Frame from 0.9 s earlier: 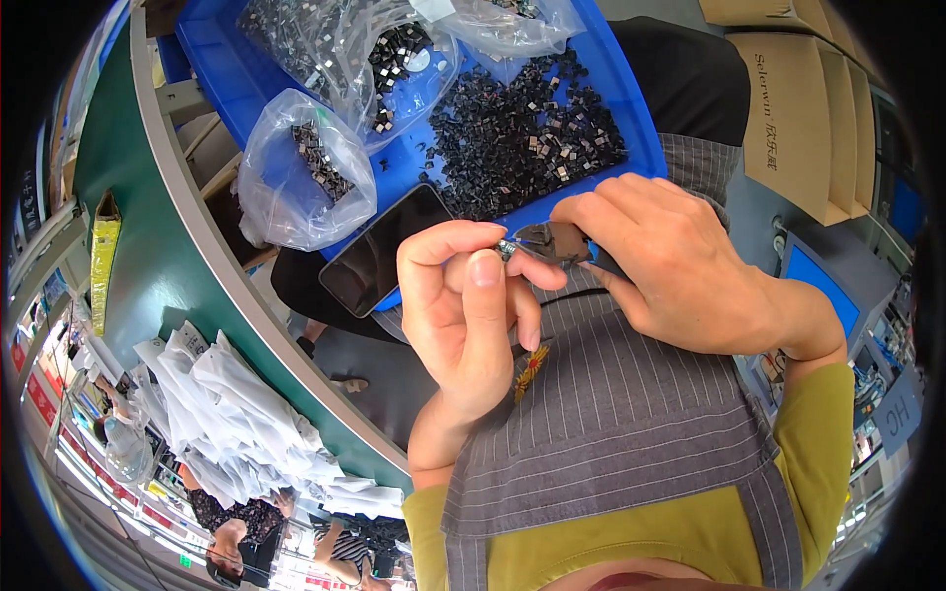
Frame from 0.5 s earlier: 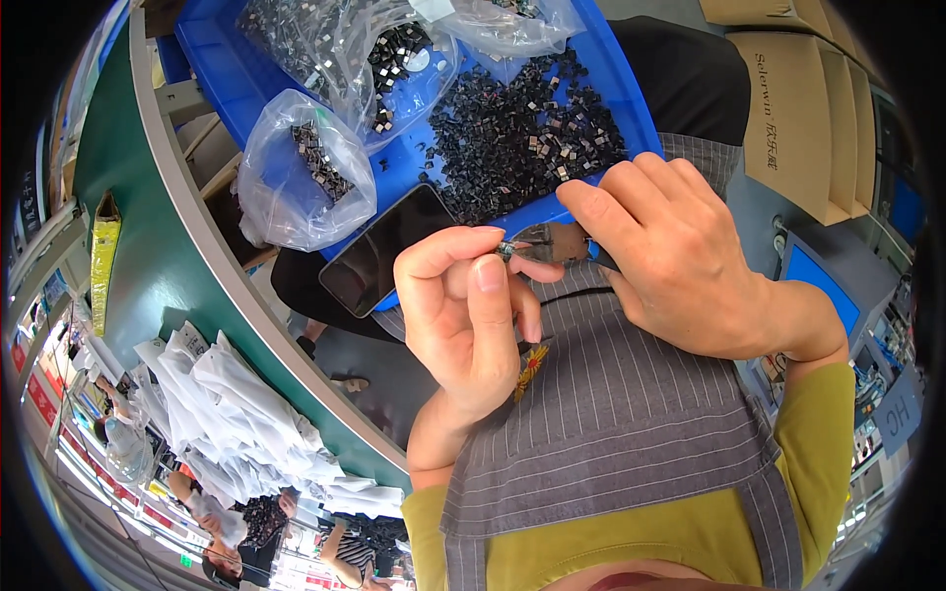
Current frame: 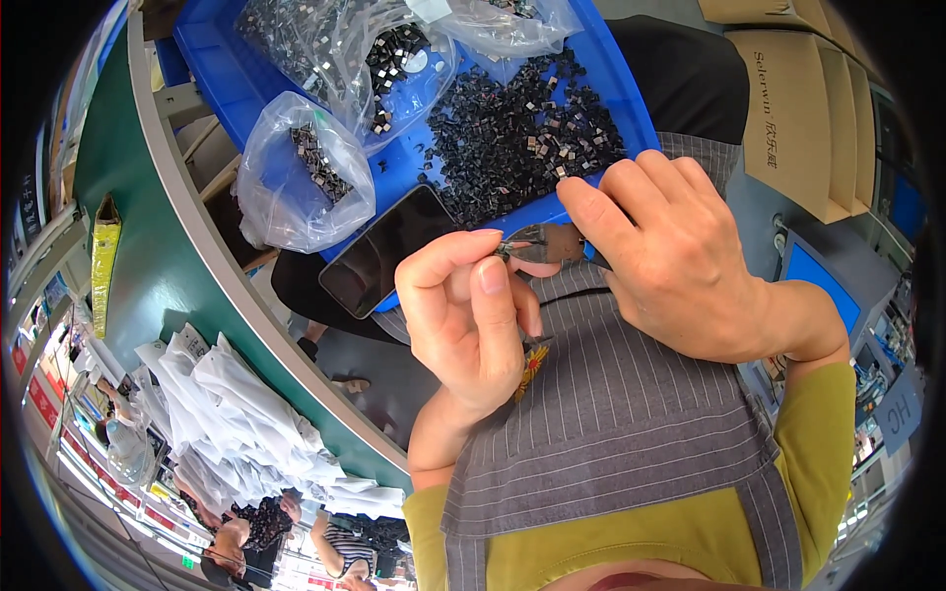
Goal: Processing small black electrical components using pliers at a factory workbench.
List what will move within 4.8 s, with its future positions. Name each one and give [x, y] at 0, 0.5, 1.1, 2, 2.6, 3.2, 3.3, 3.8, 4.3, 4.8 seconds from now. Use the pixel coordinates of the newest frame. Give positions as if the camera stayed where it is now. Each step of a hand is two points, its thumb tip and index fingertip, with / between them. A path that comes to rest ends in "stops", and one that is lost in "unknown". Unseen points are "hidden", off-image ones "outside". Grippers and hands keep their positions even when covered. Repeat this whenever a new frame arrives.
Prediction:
cutting pliers with black and blue handles: [562, 244] [557, 244] [557, 249] [557, 237] [558, 241] [557, 242] [556, 244] [564, 251] [563, 242] [566, 265]
right hand: [618, 232]/[580, 186] [614, 235]/[578, 191] [604, 258]/[583, 232] [613, 228]/[578, 181] [604, 238]/[588, 211] [607, 232]/[585, 202] [602, 245]/[586, 221] [606, 265]/[573, 215] [615, 240]/[573, 179] [580, 298]/[576, 268]

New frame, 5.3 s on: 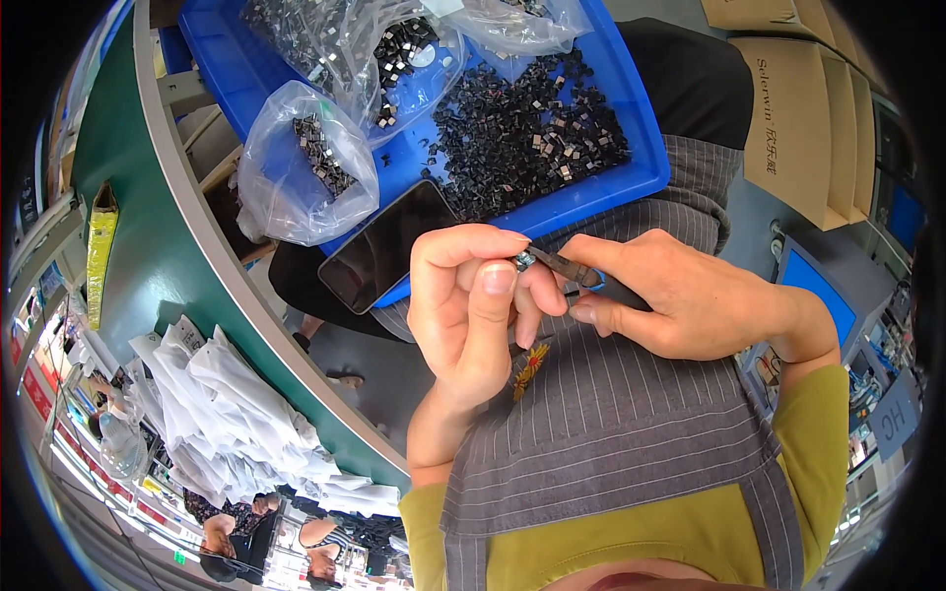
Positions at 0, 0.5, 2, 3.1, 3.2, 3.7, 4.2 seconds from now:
cutting pliers with black and blue handles: [579, 273] [577, 264] [569, 273] [559, 256] [567, 196] [571, 237] [574, 250]
small metal connector component: [523, 260] [525, 261] [522, 265] [507, 240] [460, 270] [508, 227] [522, 240]
left hand: [490, 268]/[504, 235] [500, 272]/[502, 235] [500, 272]/[479, 207] [500, 251]/[497, 251] [451, 286]/[462, 265] [498, 237]/[479, 217] [522, 252]/[496, 233]
right hand: [585, 315]/[569, 284] [589, 293]/[571, 255] [579, 307]/[560, 276] [554, 302]/[557, 291] [572, 247]/[565, 258] [565, 296]/[548, 274] [571, 303]/[564, 296]

